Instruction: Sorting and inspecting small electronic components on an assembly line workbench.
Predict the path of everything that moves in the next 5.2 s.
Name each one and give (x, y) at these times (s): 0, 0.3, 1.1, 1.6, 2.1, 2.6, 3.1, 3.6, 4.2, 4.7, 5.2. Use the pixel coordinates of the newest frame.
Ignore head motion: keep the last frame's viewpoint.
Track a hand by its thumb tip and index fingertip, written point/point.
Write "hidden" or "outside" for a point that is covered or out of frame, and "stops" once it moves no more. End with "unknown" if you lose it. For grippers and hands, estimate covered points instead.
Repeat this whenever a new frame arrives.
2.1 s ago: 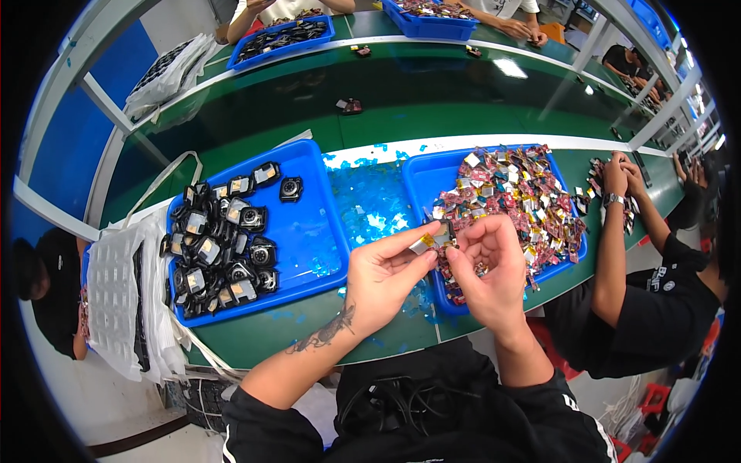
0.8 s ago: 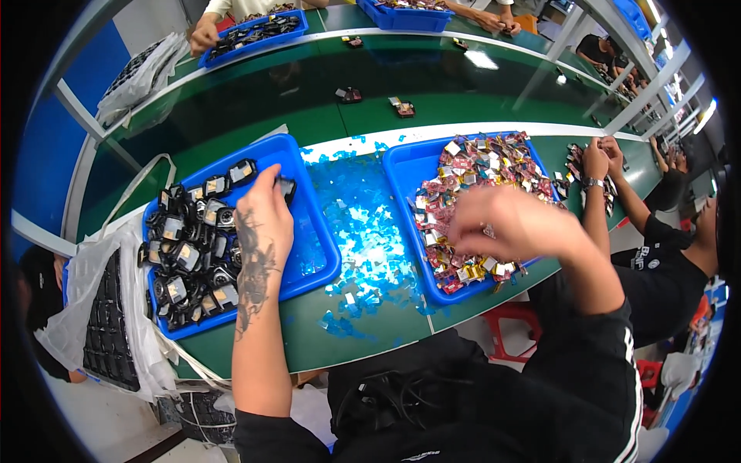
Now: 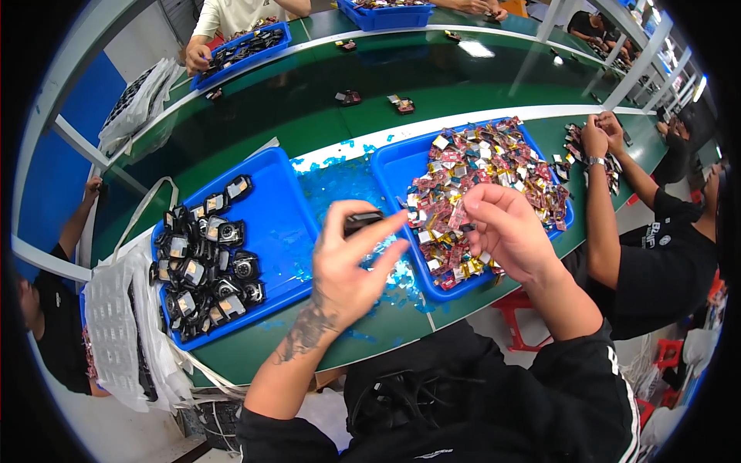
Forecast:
black square plastic housing: (362, 222) (382, 236) (367, 227) (376, 229) (382, 242) (333, 215) (353, 206) (385, 223) (388, 216) (394, 211) (396, 216)
red circuit board with battery: (462, 220) (431, 243) (423, 248) (421, 253) (426, 257) (391, 228) (404, 218) (402, 245) (400, 235) (402, 231) (405, 237)
left hand: (396, 246)/(400, 219) (421, 261)/(418, 243) (409, 258)/(406, 245) (407, 261)/(405, 248) (406, 261)/(412, 249) (385, 239)/(376, 226) (392, 234)/(387, 202) (389, 236)/(376, 200) (380, 229)/(378, 207) (391, 242)/(383, 209) (393, 249)/(387, 217)
right hand: (473, 199)/(466, 207) (435, 226)/(429, 232) (420, 231)/(423, 229) (427, 242)/(430, 244) (424, 242)/(425, 257) (410, 236)/(402, 218) (414, 202)/(411, 194) (404, 233)/(405, 226) (417, 220)/(411, 202) (408, 228)/(406, 219) (409, 234)/(414, 227)

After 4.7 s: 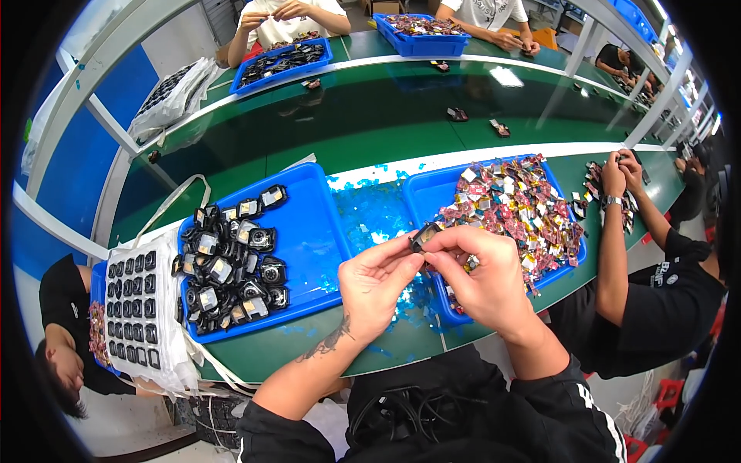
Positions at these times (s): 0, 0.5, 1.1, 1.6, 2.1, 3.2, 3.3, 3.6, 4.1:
black square plastic housing: (425, 237) (426, 242) (426, 244) (420, 231) (428, 253) (429, 246) (429, 245) (431, 245) (435, 243)
red circuit board with battery: (427, 256) (431, 261) (432, 273) (425, 257) (439, 272) (436, 254) stops
left hand: (416, 264)/(411, 234) (417, 271)/(415, 241) (411, 266)/(408, 242) (405, 257)/(419, 237) (423, 277)/(428, 261) (428, 269)/(427, 237) stops
right hand: (434, 254)/(433, 245) (434, 258)/(439, 253) (431, 256)/(455, 243) (441, 259)/(439, 247) (450, 257)/(452, 263) (447, 258)/(459, 230) (446, 258)/(458, 229) (447, 259)/(458, 226) (438, 258)/(451, 221)

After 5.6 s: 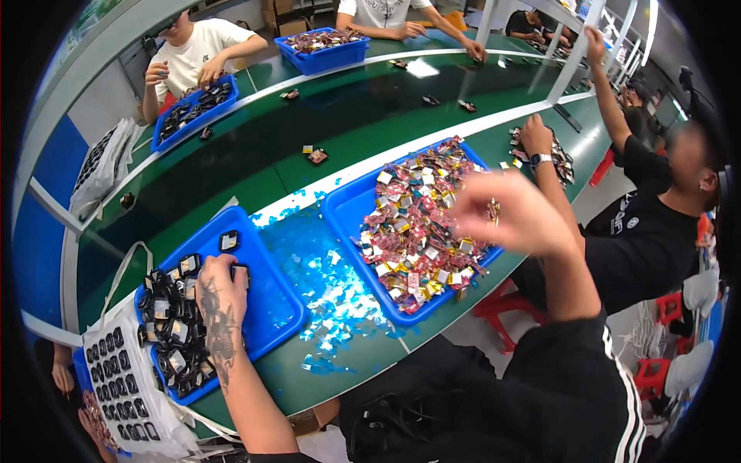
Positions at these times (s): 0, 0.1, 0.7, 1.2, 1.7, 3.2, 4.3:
black square plastic housing: (240, 275) (242, 256) (308, 261) (326, 256) (356, 252) (369, 264) (354, 266)
red circuit board with battery: hidden hidden (426, 242) (425, 229) (364, 265) (375, 290) (375, 280)
left hand: (238, 269)/(227, 258) (244, 253)/(239, 246) (319, 261)/(322, 240) (326, 262)/(322, 229) (353, 275)/(348, 237) (360, 286)/(361, 249) (364, 289)/(366, 274)
right hand: (450, 227)/(454, 215) (482, 273)/(488, 265) (434, 256)/(432, 235) (437, 229)/(421, 215) (367, 269)/(365, 257) (372, 269)/(394, 262) (382, 277)/(381, 269)

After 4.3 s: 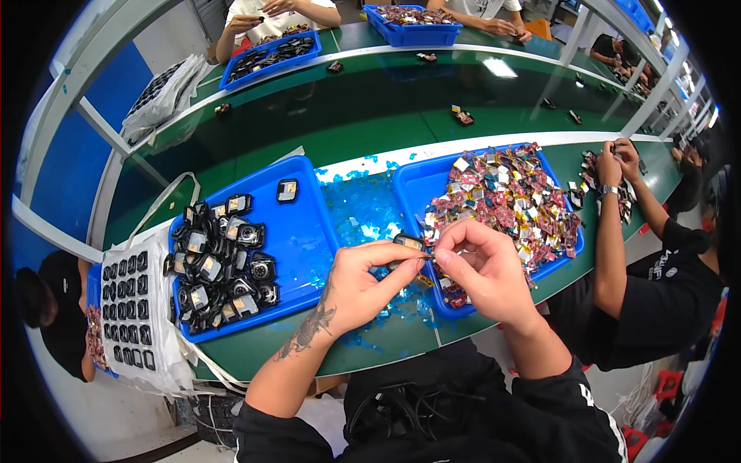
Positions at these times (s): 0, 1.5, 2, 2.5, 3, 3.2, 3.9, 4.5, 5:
black square plastic housing: (409, 243) (422, 237) (426, 235) (421, 232) (413, 240) (391, 213) (404, 117) stops
red circuit board with battery: (426, 262) (429, 259) (428, 255) (424, 254) (415, 259) (393, 239) (406, 122) stops
black square plastic housing: (287, 190) (287, 190) (287, 190) (287, 190) (287, 190) (287, 190) (305, 201) (365, 221) (367, 230)
red circuit board with battery: hidden hidden hidden hidden hidden hidden hidden (428, 219) (505, 188)
left hand: (416, 268)/(421, 254) (418, 268)/(429, 222) (416, 260)/(412, 204) (401, 252)/(412, 215) (405, 251)/(410, 224) (394, 226)/(400, 204) (314, 206)/(292, 199) (373, 216)/(373, 211) (364, 232)/(387, 217)
right hand: (439, 260)/(439, 252) (434, 254)/(442, 224) (429, 250)/(442, 233) (424, 253)/(437, 225) (418, 254)/(427, 218) (413, 224)/(415, 188) (422, 115)/(426, 98) (432, 225)/(433, 217) (507, 181)/(500, 167)

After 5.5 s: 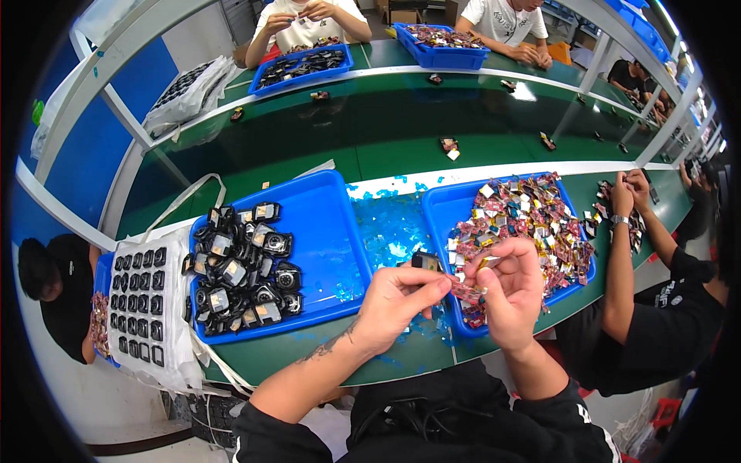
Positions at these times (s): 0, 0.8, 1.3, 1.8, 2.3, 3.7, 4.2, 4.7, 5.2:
black square plastic housing: (426, 264) (413, 261) (400, 248) (423, 263) (414, 251) (428, 252) (409, 236) (415, 248) (423, 259)
red circuit board with battery: (465, 287) (444, 279) (426, 259) (445, 277) (422, 271) (429, 271) (422, 262) (434, 272) (443, 270)
left hand: (443, 281)/(454, 283) (442, 289)/(437, 278) (429, 271)/(432, 266) (442, 287)/(449, 286) (410, 263)/(409, 215) (422, 276)/(429, 236) (404, 257)/(417, 229) (415, 275)/(430, 255) (424, 280)/(432, 272)
right hand: (481, 273)/(494, 250) (446, 271)/(450, 263) (457, 270)/(456, 255) (452, 282)/(438, 261) (434, 272)/(430, 261) (430, 265)/(444, 260) (442, 274)/(442, 261) (446, 267)/(447, 264) (446, 276)/(452, 258)

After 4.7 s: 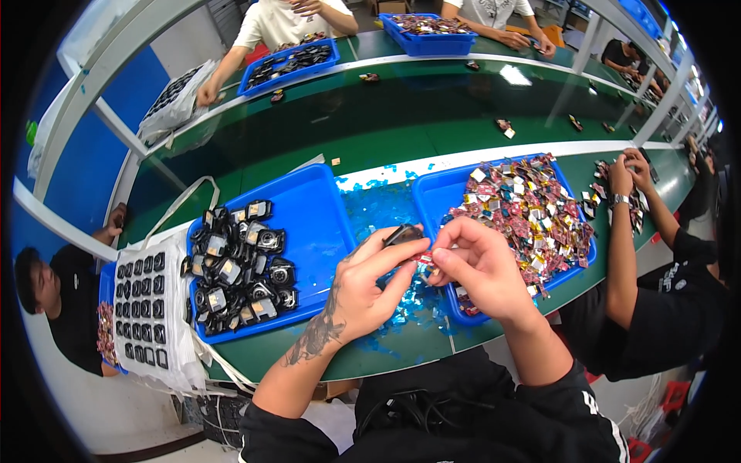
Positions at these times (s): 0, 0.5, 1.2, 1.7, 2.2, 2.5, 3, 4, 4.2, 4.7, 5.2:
black square plastic housing: (404, 236) (413, 247) (416, 251) (405, 184) (412, 138) stops
red circuit board with battery: (425, 260) (435, 258) (430, 260) (414, 199) (418, 142) stops
black square plastic housing: hidden hidden hidden hidden hidden (285, 229) (352, 225) (375, 229) stops
red circuit board with battery: hidden hidden hidden (406, 256) (406, 256) (399, 256) (389, 255) (404, 271) (411, 272) (410, 264) (410, 274)
left hand: (408, 264)/(422, 243) (417, 269)/(426, 260) (421, 269)/(424, 228) (368, 223)/(360, 191) (284, 251)/(279, 224) (290, 240)/(271, 217) (348, 218)/(356, 196) (409, 259)/(407, 244) (411, 261)/(408, 250) (404, 254)/(401, 245) (407, 259)/(404, 252)
right hand: (439, 255)/(440, 252) (439, 264)/(444, 246) (433, 258)/(450, 240) (417, 187)/(416, 162) (432, 124)/(435, 119) (395, 260)/(397, 249) (411, 238)/(408, 224) (413, 241)/(413, 238) (414, 243)/(416, 248) (416, 227)/(413, 243) (420, 247)/(420, 245)

